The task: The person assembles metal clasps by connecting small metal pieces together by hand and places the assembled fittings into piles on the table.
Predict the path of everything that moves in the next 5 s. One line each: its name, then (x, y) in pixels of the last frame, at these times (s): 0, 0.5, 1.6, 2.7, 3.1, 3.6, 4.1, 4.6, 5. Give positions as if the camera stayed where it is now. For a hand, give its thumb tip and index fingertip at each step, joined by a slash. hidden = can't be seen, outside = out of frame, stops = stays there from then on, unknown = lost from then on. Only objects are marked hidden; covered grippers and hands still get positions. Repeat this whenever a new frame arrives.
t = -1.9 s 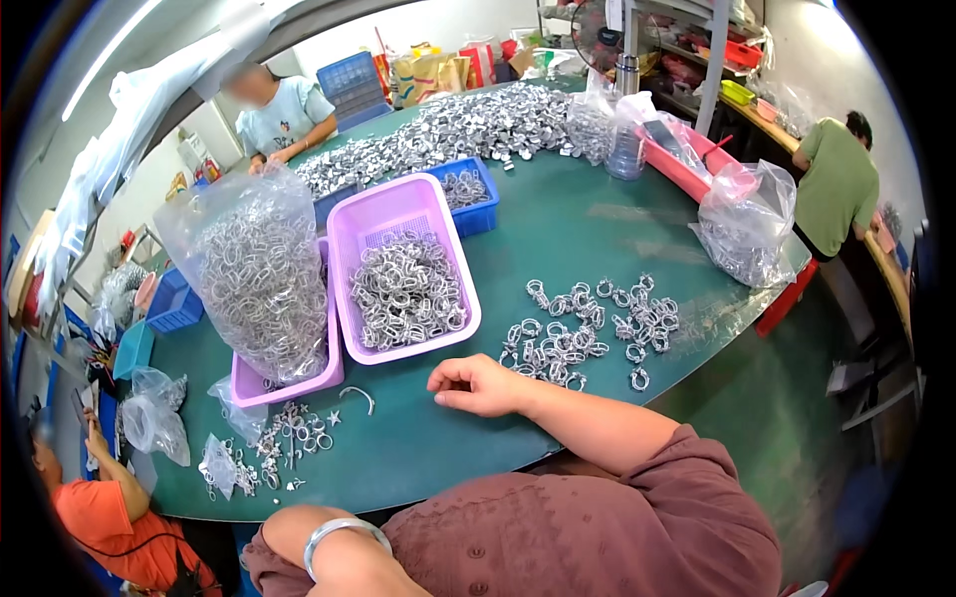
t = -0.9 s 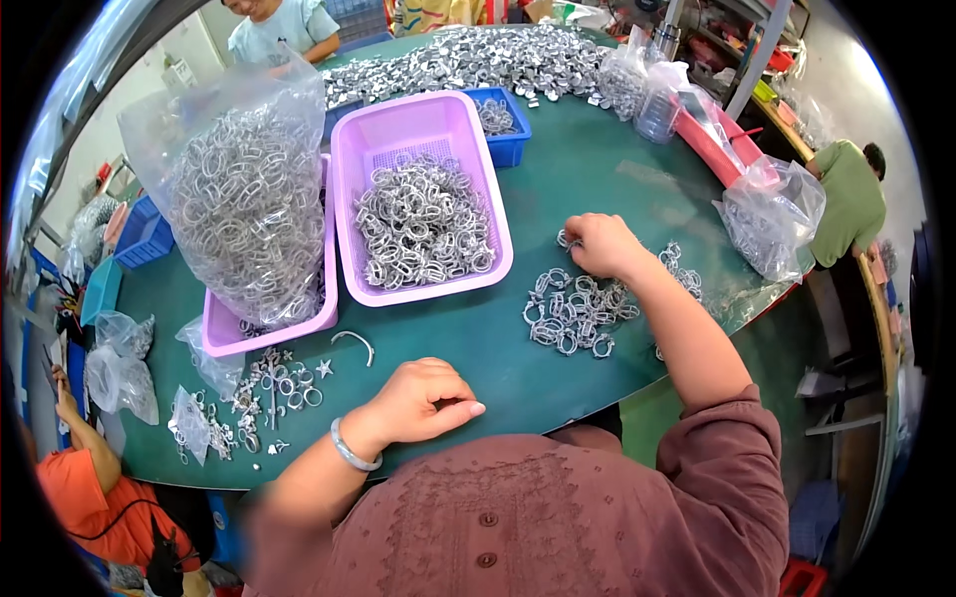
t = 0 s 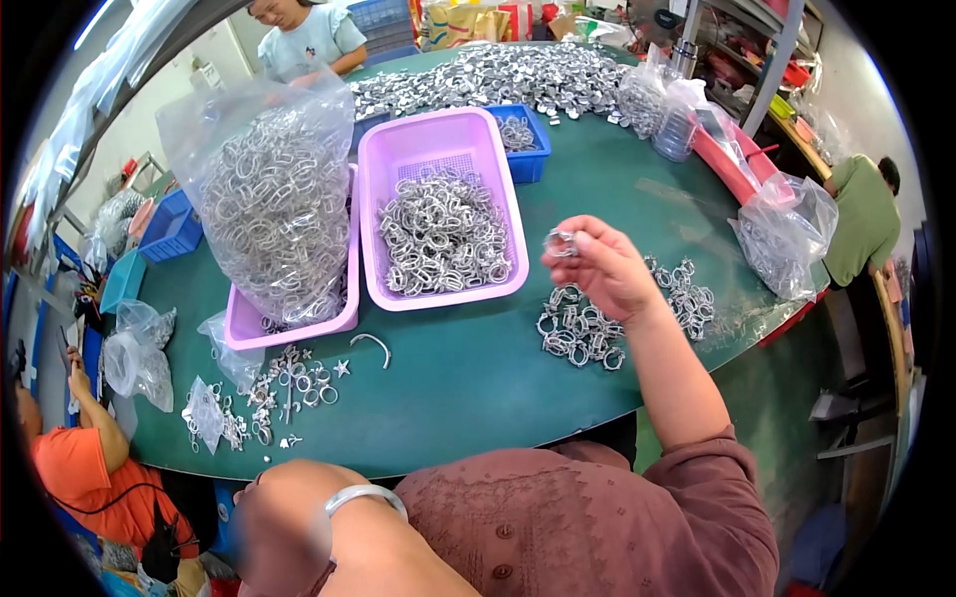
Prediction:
silver metal ring clasp: (560, 243) (485, 314) (469, 360) (471, 361) (471, 362) (474, 364) (472, 364) (474, 346) (508, 401)
left hand: outside outside outside outside outside outside outside outside (336, 479)/(394, 486)
right hand: (583, 233)/(565, 232) (502, 298)/(489, 313) (478, 347)/(474, 364) (483, 352)/(468, 352) (482, 352)/(467, 352) (483, 354)/(467, 356) (482, 352)/(463, 353) (484, 337)/(460, 338) (512, 423)/(502, 427)

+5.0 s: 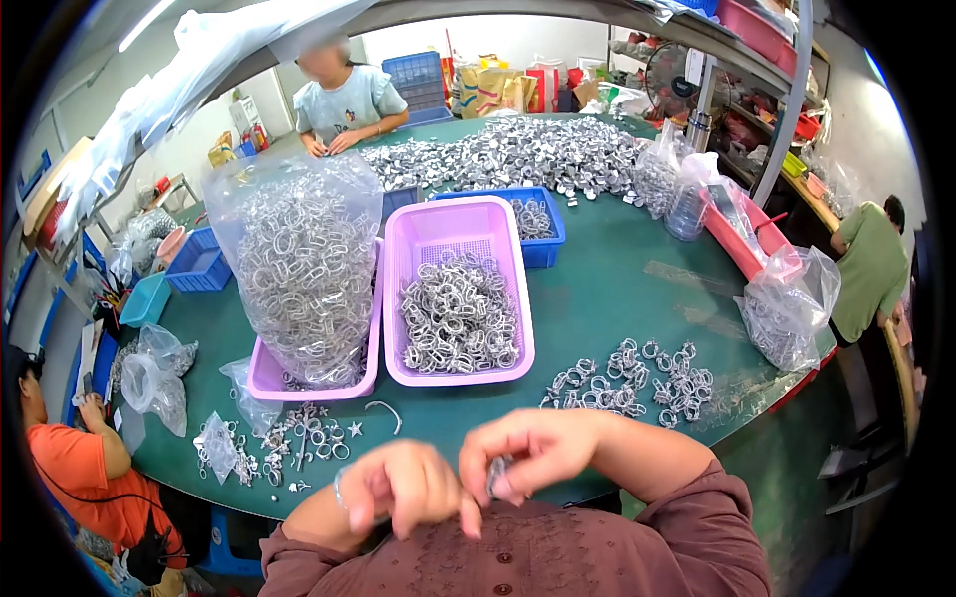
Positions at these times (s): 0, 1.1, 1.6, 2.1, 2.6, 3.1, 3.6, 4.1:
silver metal ring clasp: (497, 476) hidden (608, 278) (595, 274) (600, 279) (605, 283) hidden hidden
left hand: (345, 527)/(393, 538) (477, 477)/(457, 487) (478, 462)/(460, 476) stops
right hand: (499, 495)/(491, 497) outside (576, 282)/(570, 269) (595, 241)/(582, 230) unknown

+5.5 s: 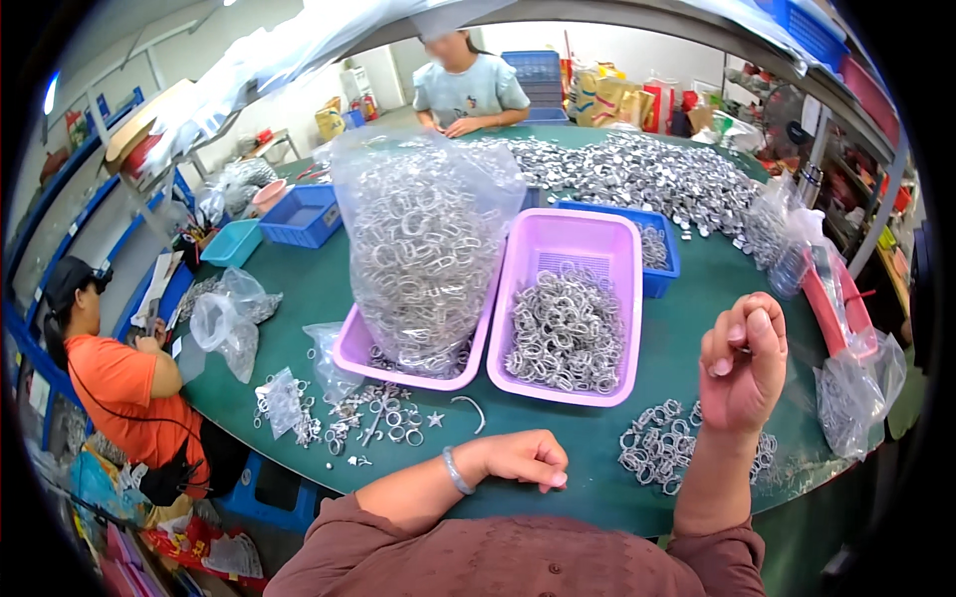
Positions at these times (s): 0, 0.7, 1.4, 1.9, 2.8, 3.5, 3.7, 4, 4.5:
silver metal ring clasp: hidden hidden hidden hidden (570, 411) (565, 405) (561, 400) (556, 401) (553, 394)
left hand: (560, 482)/(535, 487) (554, 485)/(531, 489) (545, 484)/(534, 485) (541, 486)/(544, 484) (552, 453)/(542, 460) (552, 422)/(546, 387) (558, 431)/(554, 381) (556, 418)/(556, 382) (547, 411)/(549, 379)
right hand: (761, 317)/(752, 305) (639, 388)/(634, 382) (544, 492)/(536, 490) (527, 520)/(507, 501) (576, 412)/(562, 388) (570, 413)/(560, 387) (572, 410)/(565, 374) (569, 409)/(563, 379) (570, 406)/(565, 384)

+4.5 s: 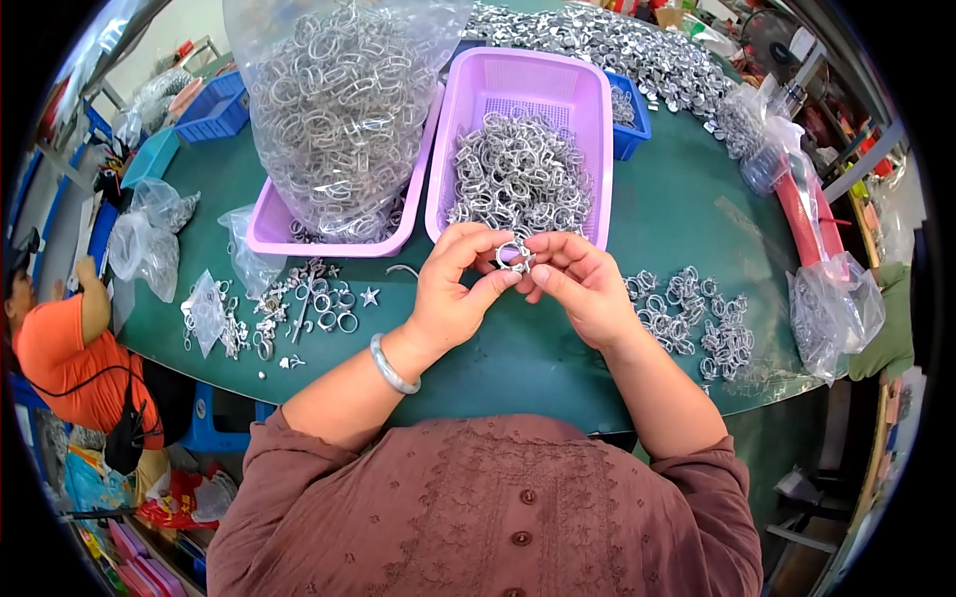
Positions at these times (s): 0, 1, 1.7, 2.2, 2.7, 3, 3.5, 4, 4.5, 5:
silver metal ring clasp: hidden hidden hidden (696, 308) (662, 298) (557, 308) (537, 283) (530, 271) stops
left hand: (508, 278)/(509, 237) (490, 282)/(493, 256) (522, 305)/(531, 289) (530, 318)/(537, 305) (534, 323)/(547, 297) (542, 317)/(550, 297) (519, 276)/(532, 280) (509, 267)/(517, 272) (512, 274)/(522, 276) (511, 276)/(521, 274)
right hand: (537, 272)/(528, 245) (548, 264)/(562, 254) (849, 294)/(857, 287) (697, 316)/(703, 301) (656, 315)/(673, 287) (558, 329)/(568, 286) (539, 308)/(543, 261) (521, 292)/(536, 254) (535, 296)/(538, 259) unknown

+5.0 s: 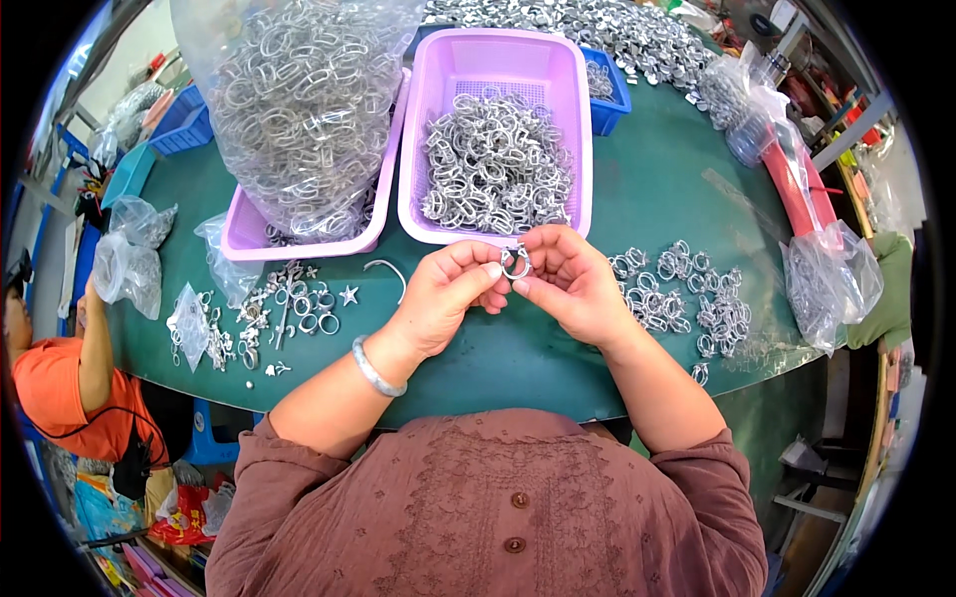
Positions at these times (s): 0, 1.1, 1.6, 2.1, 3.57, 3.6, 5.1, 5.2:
silver metal ring clasp: (514, 261) (514, 260) (513, 263) (516, 263) (502, 260) (503, 259) (512, 259) (479, 241)
left hand: (492, 264)/(503, 261) (496, 268)/(501, 261) (501, 271)/(501, 263) (498, 270)/(503, 262) (483, 256)/(508, 234) (484, 257)/(509, 236) (485, 253)/(499, 261) (461, 232)/(482, 244)

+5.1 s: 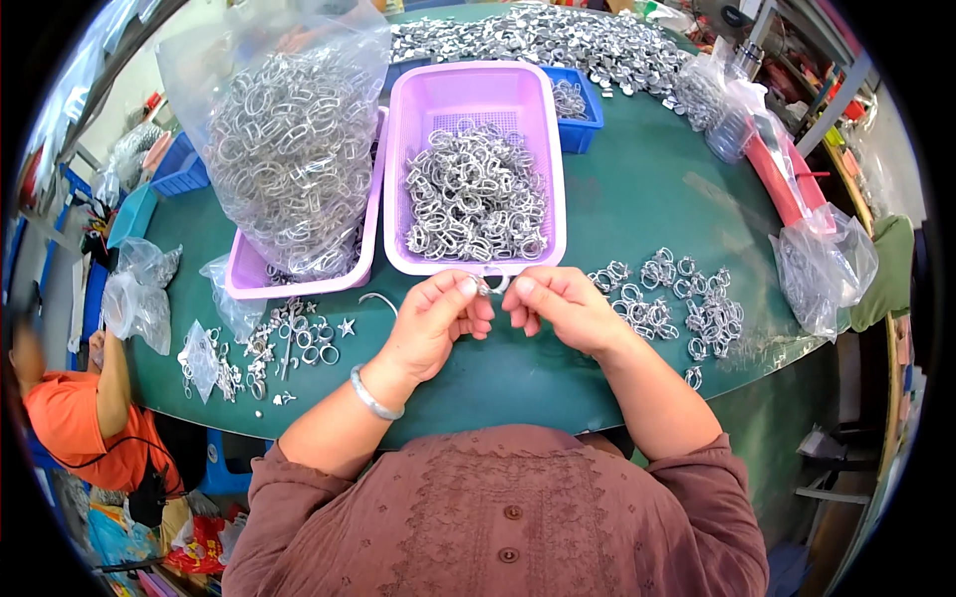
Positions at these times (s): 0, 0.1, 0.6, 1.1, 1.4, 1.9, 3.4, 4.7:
silver metal ring clasp: (491, 284) (458, 269) (458, 259) (449, 182) (477, 166) (465, 160) hidden hidden
left hand: (465, 280)/(480, 286) (441, 262)/(461, 272) (436, 252)/(466, 271) (440, 177)/(464, 194) (458, 160)/(488, 180) (452, 151)/(480, 169) outside outside
right hand: (517, 286)/(509, 310) (502, 316)/(506, 330) (497, 350)/(504, 341) (488, 348)/(498, 339) (490, 351)/(500, 342) (491, 352)/(501, 343) (485, 360)/(487, 348) (631, 260)/(623, 243)

